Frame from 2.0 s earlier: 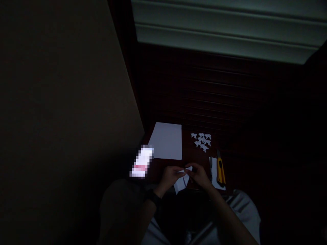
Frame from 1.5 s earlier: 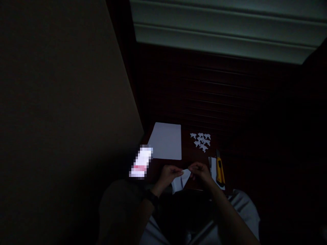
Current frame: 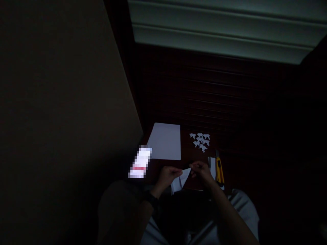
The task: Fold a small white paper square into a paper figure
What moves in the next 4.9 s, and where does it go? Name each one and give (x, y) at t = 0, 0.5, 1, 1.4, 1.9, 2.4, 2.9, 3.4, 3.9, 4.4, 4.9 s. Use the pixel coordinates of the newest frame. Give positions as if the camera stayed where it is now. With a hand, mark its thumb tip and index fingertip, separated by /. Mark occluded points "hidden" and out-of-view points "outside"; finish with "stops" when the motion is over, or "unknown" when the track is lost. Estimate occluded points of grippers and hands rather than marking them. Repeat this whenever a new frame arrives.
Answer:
small creased white paper: (180, 180) (180, 180) (180, 179) (180, 179) (180, 175) (179, 173) (179, 174) (180, 177) (182, 182) stops
left hand: (182, 172)/(182, 171) (182, 171)/(182, 169) (182, 172)/(182, 169) (182, 172)/(182, 169) (180, 167)/(180, 164) (179, 166)/(178, 163) (179, 167)/(180, 162) (181, 167)/(184, 164) (183, 170)/(186, 166) stops
right hand: (191, 166)/(191, 166) (188, 166)/(187, 169) (190, 164)/(188, 169) (190, 164)/(188, 168) (182, 170)/(184, 175) (182, 174)/(184, 177) (183, 176)/(185, 179) (186, 167)/(185, 170) (189, 165)/(188, 170) stops

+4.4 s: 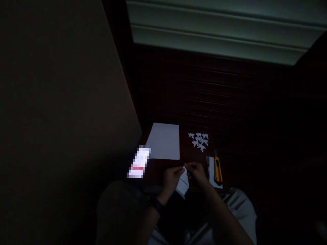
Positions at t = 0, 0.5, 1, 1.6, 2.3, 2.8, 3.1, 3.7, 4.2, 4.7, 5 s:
small creased white paper: (182, 182) (183, 183) (184, 185) (184, 185) (184, 184) (182, 180) (182, 178) (182, 183) (179, 179) (174, 174) (178, 177)
left hand: (184, 170)/(184, 167) (184, 170)/(183, 167) (184, 171)/(185, 168) (183, 172)/(184, 168) (182, 170)/(183, 167) (181, 169)/(180, 166) (180, 168)/(179, 165) (183, 167)/(183, 169) (181, 165)/(180, 167) (173, 161)/(173, 163) (178, 164)/(178, 166)
right hand: (187, 164)/(186, 168) (187, 165)/(185, 167) (187, 165)/(185, 166) (185, 163)/(186, 167) (185, 166)/(185, 170) (184, 168)/(185, 173) (183, 169)/(185, 174) (183, 173)/(185, 177) (184, 175)/(186, 178) (186, 175)/(188, 180) (184, 171)/(185, 176)

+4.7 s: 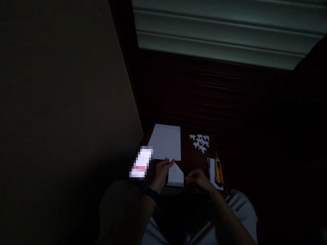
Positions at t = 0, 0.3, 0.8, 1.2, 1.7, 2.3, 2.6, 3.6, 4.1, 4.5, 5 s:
small creased white paper: (175, 175) (179, 178) (187, 183) (189, 185) (189, 185) (184, 185) (181, 182) (181, 177) (182, 169) (182, 173) (183, 175)
left hand: (175, 162)/(174, 163) (179, 165)/(179, 166) (180, 173)/(180, 174) (174, 176)/(174, 177) (183, 174)/(182, 176) (180, 172)/(179, 175) (177, 169)/(175, 171) (175, 163)/(175, 169) (180, 168)/(176, 156) (181, 168)/(182, 165) (181, 173)/(183, 167)
right hand: (187, 176)/(189, 181) (185, 172)/(186, 177) (187, 174)/(188, 177) (188, 176)/(189, 179) (188, 175)/(188, 177) (189, 178)/(187, 180) (190, 178)/(188, 180) (188, 179)/(184, 169) (188, 167)/(185, 168) unknown

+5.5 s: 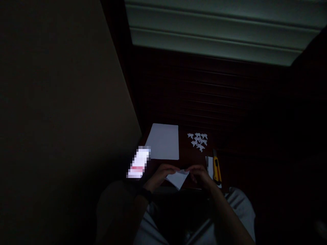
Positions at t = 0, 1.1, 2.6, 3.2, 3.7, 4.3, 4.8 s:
small creased white paper: (178, 178) (178, 171) (180, 166) (179, 179) (182, 175) stops
left hand: (176, 172)/(179, 170) (175, 164)/(177, 161) (177, 169)/(179, 166) (181, 174)/(180, 172) (180, 167)/(181, 164) (177, 162)/(178, 164) (175, 162)/(178, 165)
right hand: (191, 170)/(187, 171) (186, 170)/(188, 168) (188, 168)/(189, 163) (185, 173)/(185, 163) (191, 166)/(189, 167) (187, 167)/(186, 167) (187, 170)/(185, 168)

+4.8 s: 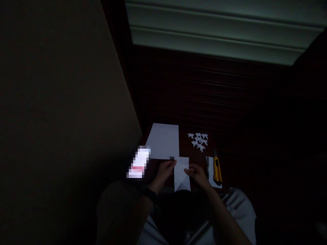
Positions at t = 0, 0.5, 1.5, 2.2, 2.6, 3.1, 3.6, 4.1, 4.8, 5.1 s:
small creased white paper: (181, 174) (184, 176) (188, 179) (185, 181) (186, 174) (185, 171) (180, 176) (176, 179) (179, 159) (179, 158)
left hand: (176, 162)/(178, 165) (176, 163)/(176, 164) (179, 165)/(180, 166) (177, 161)/(178, 164) (184, 175)/(182, 163) (181, 168)/(181, 166) (178, 171)/(179, 169) (176, 172)/(178, 168) (182, 165)/(183, 164) (185, 163)/(186, 161)
right hand: (187, 170)/(186, 168) (187, 171)/(185, 167) (191, 172)/(189, 170) (186, 171)/(185, 173) (191, 164)/(187, 161) (193, 164)/(190, 166) (190, 168)/(189, 170) (190, 172)/(186, 167) (193, 165)/(190, 161) (190, 167)/(187, 163)

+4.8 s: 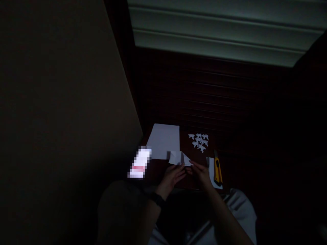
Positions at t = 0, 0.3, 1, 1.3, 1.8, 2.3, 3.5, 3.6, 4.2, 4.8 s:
small creased white paper: (180, 159) (180, 159) (185, 167) (186, 167) (188, 164) (188, 162) (189, 162) (189, 162) (185, 163) (185, 162)
left hand: (182, 165)/(183, 164) (185, 163)/(186, 161) (186, 173)/(186, 169) (185, 172)/(184, 170) (182, 170)/(183, 165) (181, 171)/(183, 165) (179, 171)/(182, 164) (180, 170)/(181, 164) (180, 168)/(181, 168) (178, 168)/(181, 167)
right hand: (193, 166)/(190, 162) (190, 167)/(188, 163) (188, 170)/(187, 168) (188, 171)/(187, 174) (188, 168)/(188, 171) (187, 166)/(186, 168) (186, 167)/(185, 164) stops

